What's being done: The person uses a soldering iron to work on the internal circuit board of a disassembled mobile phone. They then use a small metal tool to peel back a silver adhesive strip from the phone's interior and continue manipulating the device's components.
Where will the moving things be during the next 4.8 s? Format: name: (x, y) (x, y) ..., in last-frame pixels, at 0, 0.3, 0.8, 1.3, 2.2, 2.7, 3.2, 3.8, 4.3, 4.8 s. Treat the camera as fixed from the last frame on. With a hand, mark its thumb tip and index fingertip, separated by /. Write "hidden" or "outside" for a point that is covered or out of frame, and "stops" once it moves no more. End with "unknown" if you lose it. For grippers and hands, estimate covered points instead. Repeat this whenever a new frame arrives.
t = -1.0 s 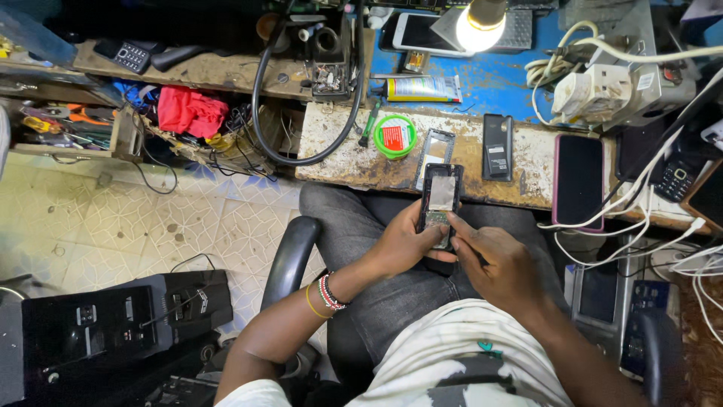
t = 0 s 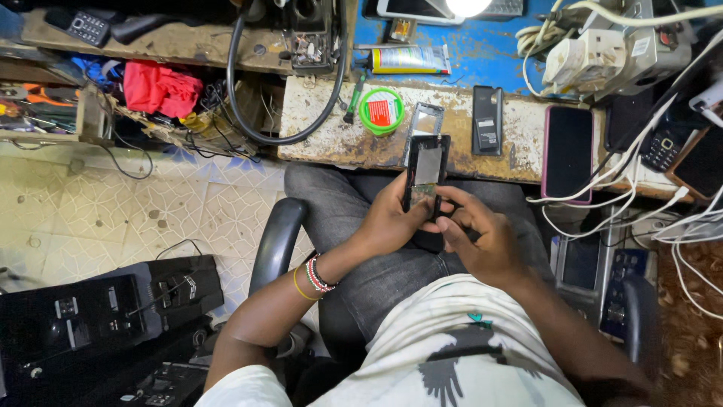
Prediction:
black opened phone with exposed circuit board: (426, 177) (424, 173) (427, 175) (426, 175) (460, 148) (450, 153) (434, 168) (432, 142) (420, 155) (420, 155)
left hand: (432, 202)/(441, 180) (430, 199)/(438, 173) (430, 201)/(437, 169) (427, 199)/(435, 170) (430, 187)/(438, 188) (414, 171)/(422, 144) (408, 161)/(420, 141) (404, 169)/(408, 158) (399, 178)/(406, 177) (392, 167)/(395, 153)
right hand: (443, 220)/(437, 194) (465, 209)/(447, 189) (466, 210)/(443, 188) (463, 207)/(447, 191) (471, 182)/(464, 190) (462, 183)/(455, 190) (448, 197)/(441, 206) (438, 181)/(439, 180) (413, 208)/(414, 219) (276, 132)/(266, 123)

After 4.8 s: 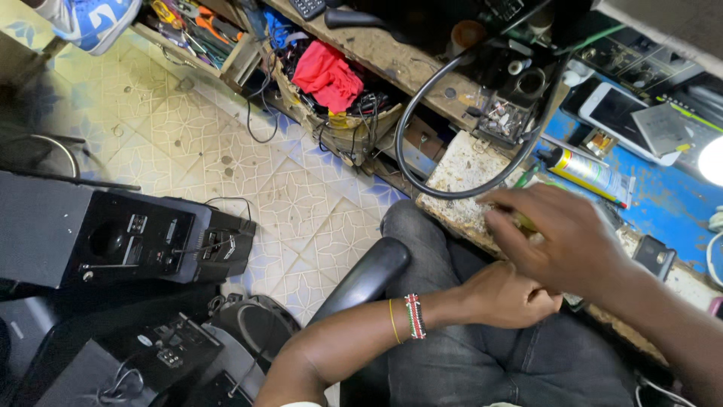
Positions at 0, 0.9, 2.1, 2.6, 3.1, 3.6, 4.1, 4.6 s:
left hand: (555, 295)/(556, 277) (541, 300)/(556, 305) (538, 288)/(554, 292) (536, 282)/(552, 288) (536, 282)/(554, 288) (540, 290)/(558, 296) stops
right hand: (488, 220)/(477, 202) (416, 6)/(420, 17) (462, 108)/(459, 96) (457, 84)/(452, 65) outside outside outside outside

